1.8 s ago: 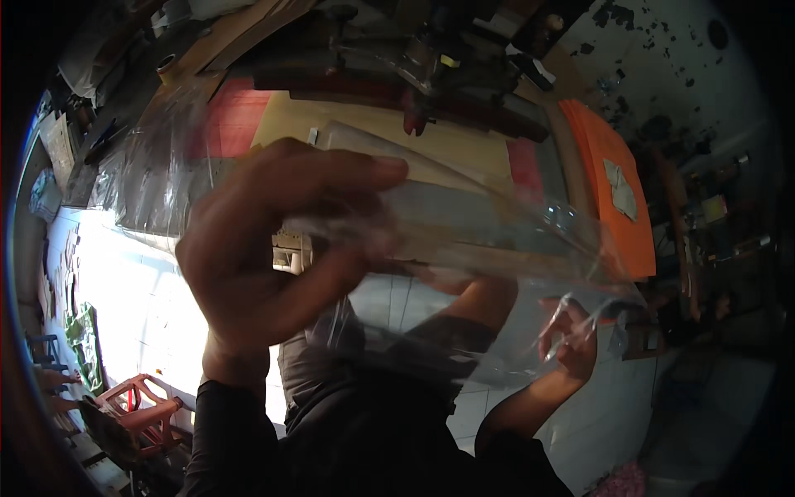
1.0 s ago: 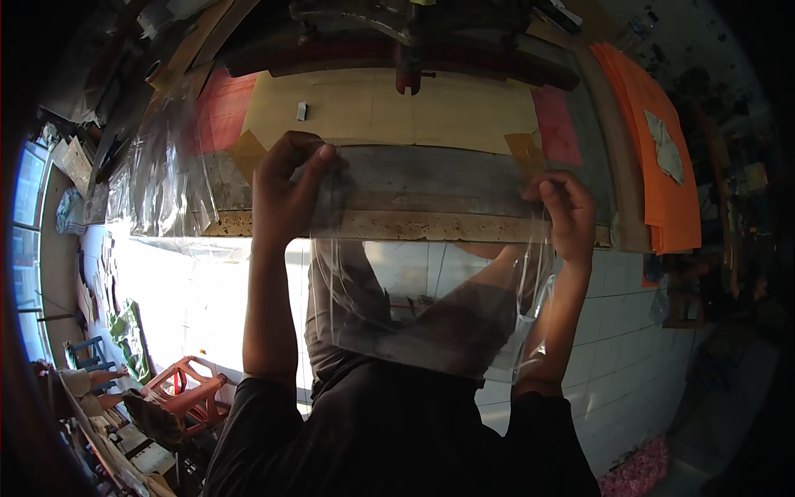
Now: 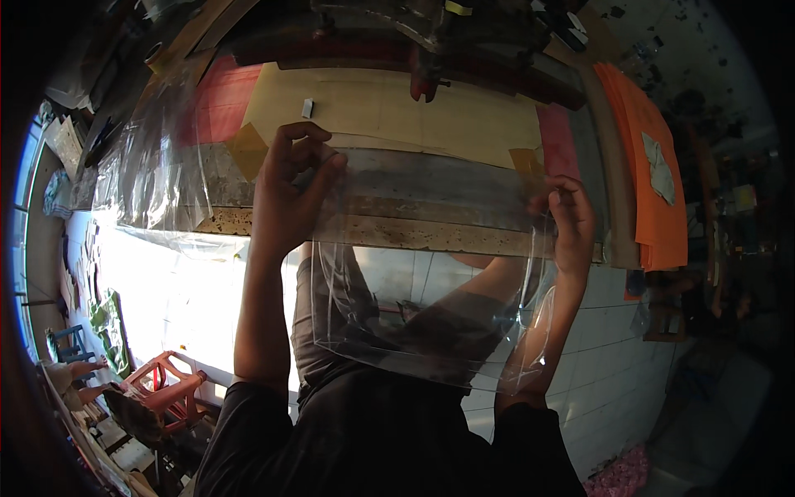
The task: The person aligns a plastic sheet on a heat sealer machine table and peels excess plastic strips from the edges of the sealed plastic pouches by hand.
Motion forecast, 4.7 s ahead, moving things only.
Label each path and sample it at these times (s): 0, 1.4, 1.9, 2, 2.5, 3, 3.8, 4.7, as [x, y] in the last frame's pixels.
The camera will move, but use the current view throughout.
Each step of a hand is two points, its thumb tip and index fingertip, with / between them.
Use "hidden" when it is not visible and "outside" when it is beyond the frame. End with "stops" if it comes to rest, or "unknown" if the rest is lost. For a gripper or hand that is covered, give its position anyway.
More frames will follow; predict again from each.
clear plastic pouch: [432, 261] [432, 258] [430, 258] [431, 258] [431, 259] [426, 255] [416, 274] hidden
left hand: [339, 160]/[323, 136] [333, 156]/[335, 131] [336, 157]/[337, 132] [336, 158]/[338, 131] [337, 161]/[331, 130] [344, 160]/[330, 148] [296, 264]/[295, 241] unknown
right hand: [554, 191]/[547, 183] [561, 212]/[548, 201] [554, 206]/[548, 204] [555, 207]/[547, 204] [540, 199]/[539, 198] [518, 211]/[520, 199] [587, 242]/[549, 206] [540, 210]/[533, 202]

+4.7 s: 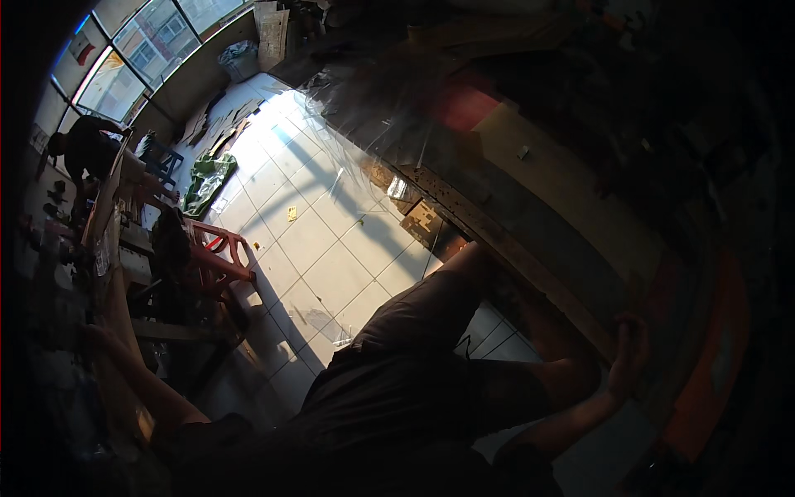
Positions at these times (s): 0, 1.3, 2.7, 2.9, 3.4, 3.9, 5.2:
long clear plastic sheet: hidden hidden [368, 116] [389, 132] [390, 136] [403, 134] [531, 368]
left hand: [83, 317]/[84, 314] [412, 114]/[394, 90] [337, 47]/[350, 44] [387, 88]/[386, 89] [417, 99]/[406, 93] [410, 97]/[412, 87] [468, 343]/[480, 324]
right hand: [625, 326]/[623, 318] [626, 329]/[626, 322] [623, 323]/[621, 320] [624, 322]/[622, 318] [628, 324]/[626, 319] [626, 324]/[626, 319] [623, 390]/[638, 384]

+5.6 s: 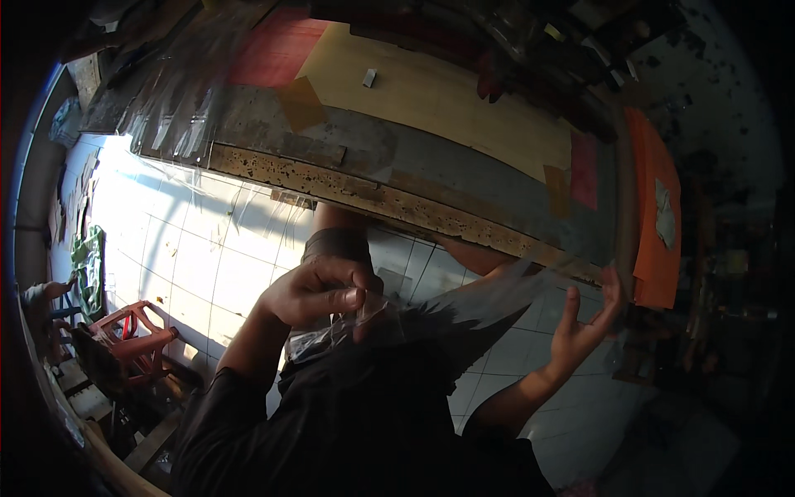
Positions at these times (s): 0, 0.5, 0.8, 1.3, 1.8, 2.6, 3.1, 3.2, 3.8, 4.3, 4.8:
long clear plastic sheet: [453, 317] [352, 277] [330, 283] [417, 333] [480, 131] outside outside outside outside [552, 38] [519, 47]
left hand: [355, 295]/[360, 310] [212, 203]/[247, 216] [177, 253]/[199, 244] [235, 257]/[230, 244] outside unknown
right hand: [576, 280]/[610, 266] [394, 371]/[408, 307] [439, 358]/[429, 336] [622, 368]/[612, 363] [708, 219]/[708, 234] unknown

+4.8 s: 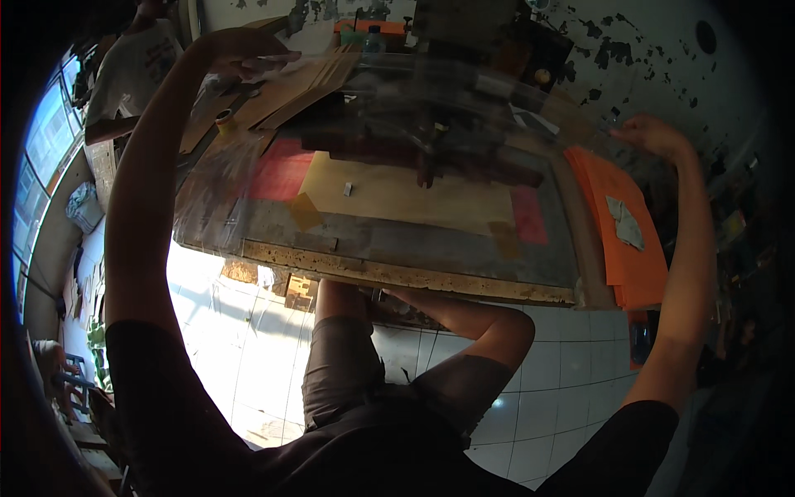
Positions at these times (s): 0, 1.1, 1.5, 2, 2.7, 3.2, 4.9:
long clear plastic sheet: [435, 143] [431, 273] [414, 276] [415, 270] [412, 264] [413, 267] [395, 356]
left hand: [259, 76]/[276, 63] [293, 229]/[283, 238] [288, 230]/[277, 241] [298, 234]/[286, 241] [277, 228]/[268, 242] [286, 226]/[276, 236] [161, 333]/[170, 354]
right hand: [616, 133]/[628, 145] [538, 269]/[548, 273] [534, 272]/[544, 276] [541, 265]/[552, 275] [535, 260]/[547, 273] [536, 259]/[546, 272] [624, 307]/[624, 315]

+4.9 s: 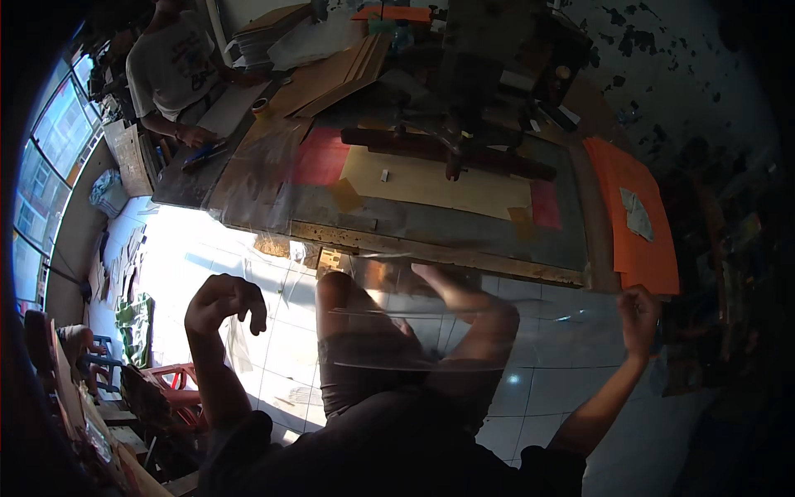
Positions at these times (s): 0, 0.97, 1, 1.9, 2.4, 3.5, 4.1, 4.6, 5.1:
long clear plastic sheet: [429, 317] [409, 363] [406, 367] [414, 343] [473, 332] [477, 338] [420, 336] [386, 338] [417, 332]
left hand: [237, 301]/[242, 318] [340, 389]/[353, 394] [340, 391]/[353, 396] [353, 328]/[372, 343] [402, 326]/[408, 338] [419, 330]/[428, 329] [341, 312]/[353, 318] [305, 315]/[322, 331] [306, 316]/[318, 325]
right hand: [622, 297]/[624, 304] [409, 256]/[413, 218] [392, 240]/[400, 201] [440, 375]/[449, 338] [572, 331]/[574, 331] [578, 323]/[578, 314] [534, 337]/[537, 322] [440, 352]/[455, 313] [569, 326]/[566, 318]

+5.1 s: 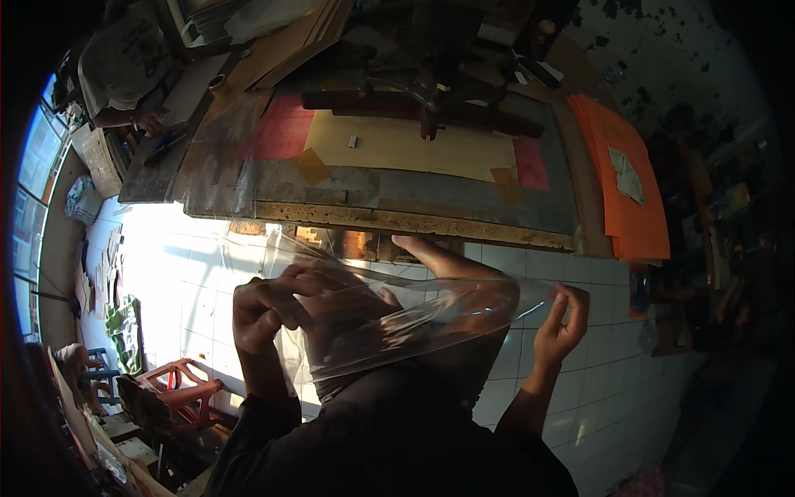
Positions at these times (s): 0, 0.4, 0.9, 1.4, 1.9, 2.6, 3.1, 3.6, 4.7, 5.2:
long clear plastic sheet: [397, 317] [426, 323] [431, 324] [433, 324] [416, 326] [438, 317] [448, 323] [454, 326] [483, 318] [491, 317]
left hand: [271, 317]/[287, 322] [334, 336]/[341, 337] [371, 333]/[366, 315] [431, 296]/[432, 283] [414, 306]/[420, 294] [419, 328]/[425, 311] [401, 323]/[401, 313] [398, 325]/[396, 315] [389, 243]/[395, 202] [400, 221]/[397, 201]
right hand: [563, 295]/[559, 285] [579, 304]/[580, 300] [555, 293]/[560, 301] [443, 327]/[452, 308] [481, 304]/[489, 284] [445, 316]/[446, 298] [474, 300]/[474, 291] [487, 296]/[485, 289] [625, 260]/[613, 255] [631, 256]/[628, 239]

